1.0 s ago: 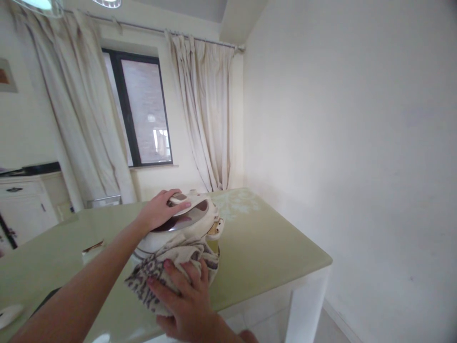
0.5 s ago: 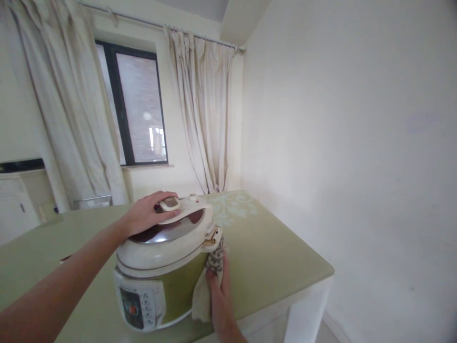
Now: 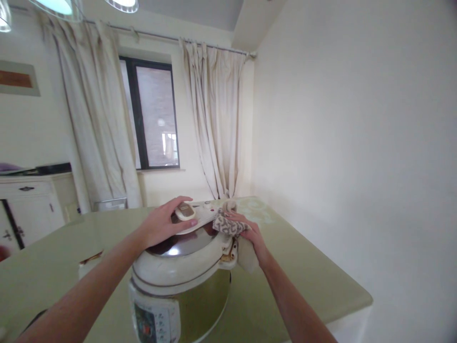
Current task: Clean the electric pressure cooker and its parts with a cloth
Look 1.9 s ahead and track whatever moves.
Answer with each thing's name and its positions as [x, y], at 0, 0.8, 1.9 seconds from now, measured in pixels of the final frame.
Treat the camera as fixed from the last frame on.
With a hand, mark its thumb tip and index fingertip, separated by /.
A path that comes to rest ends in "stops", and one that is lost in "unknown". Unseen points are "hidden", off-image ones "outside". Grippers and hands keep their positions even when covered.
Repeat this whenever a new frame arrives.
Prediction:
beige patterned cloth: [234, 232] [204, 198] [189, 308]
right hand: [236, 229]/[225, 220] [217, 188]/[209, 199] outside/[191, 306]

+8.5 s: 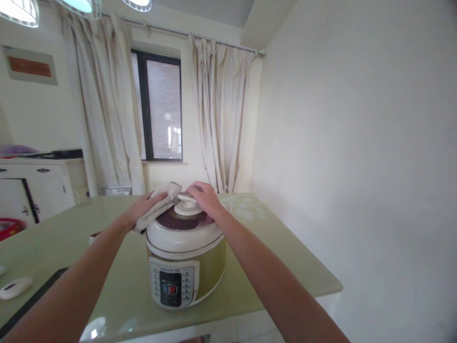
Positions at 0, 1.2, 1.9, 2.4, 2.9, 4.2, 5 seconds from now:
beige patterned cloth: hidden [182, 230] [177, 236] [197, 215] [228, 206] hidden [215, 210]
right hand: [188, 189]/[185, 194] [192, 188]/[191, 188] [158, 242]/[171, 202] [201, 225]/[202, 210] [223, 192]/[216, 199] unknown

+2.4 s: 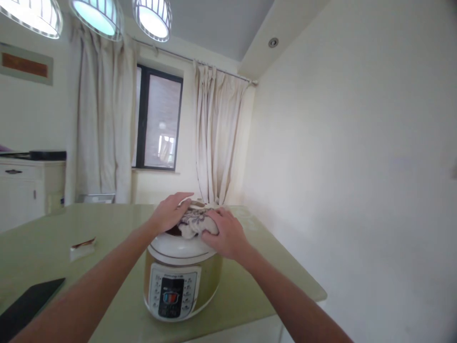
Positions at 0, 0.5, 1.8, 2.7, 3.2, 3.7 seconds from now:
beige patterned cloth: [200, 223] [226, 216] hidden [215, 219] [213, 222] [173, 235]
left hand: [190, 200]/[193, 196] [196, 207]/[194, 201] [198, 213]/[194, 202] [174, 210]/[169, 200] [157, 230]/[153, 219] [122, 246]/[118, 223]
right hand: [204, 232]/[204, 218] [222, 202]/[215, 209] unknown

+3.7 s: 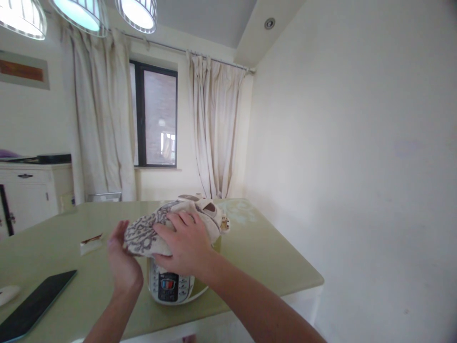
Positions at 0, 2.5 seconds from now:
beige patterned cloth: [168, 229] [159, 221]
left hand: [119, 240]/[115, 219] [161, 199]/[162, 207]
right hand: [150, 258]/[154, 227] [178, 196]/[178, 194]

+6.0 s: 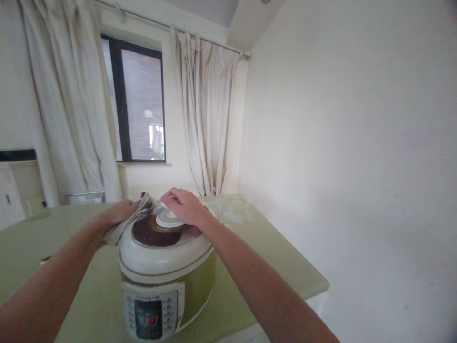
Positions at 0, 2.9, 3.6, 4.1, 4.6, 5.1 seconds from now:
beige patterned cloth: [131, 219] [130, 210] [108, 231] [140, 242] [188, 240] [209, 247]
left hand: [149, 194]/[136, 214] [163, 196]/[150, 203] [162, 212]/[141, 220] [190, 239]/[169, 238] [206, 271]/[207, 243] [204, 249]/[206, 220]
right hand: [159, 199]/[162, 203] [165, 187]/[167, 198] unknown

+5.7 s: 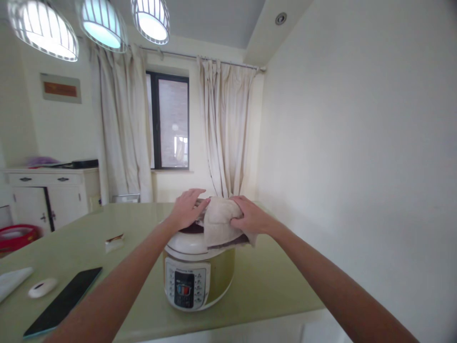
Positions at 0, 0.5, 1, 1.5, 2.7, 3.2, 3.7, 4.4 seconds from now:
beige patterned cloth: [225, 223] [226, 220] [228, 217] [228, 224] [235, 213] [221, 235] [236, 214] [236, 214]

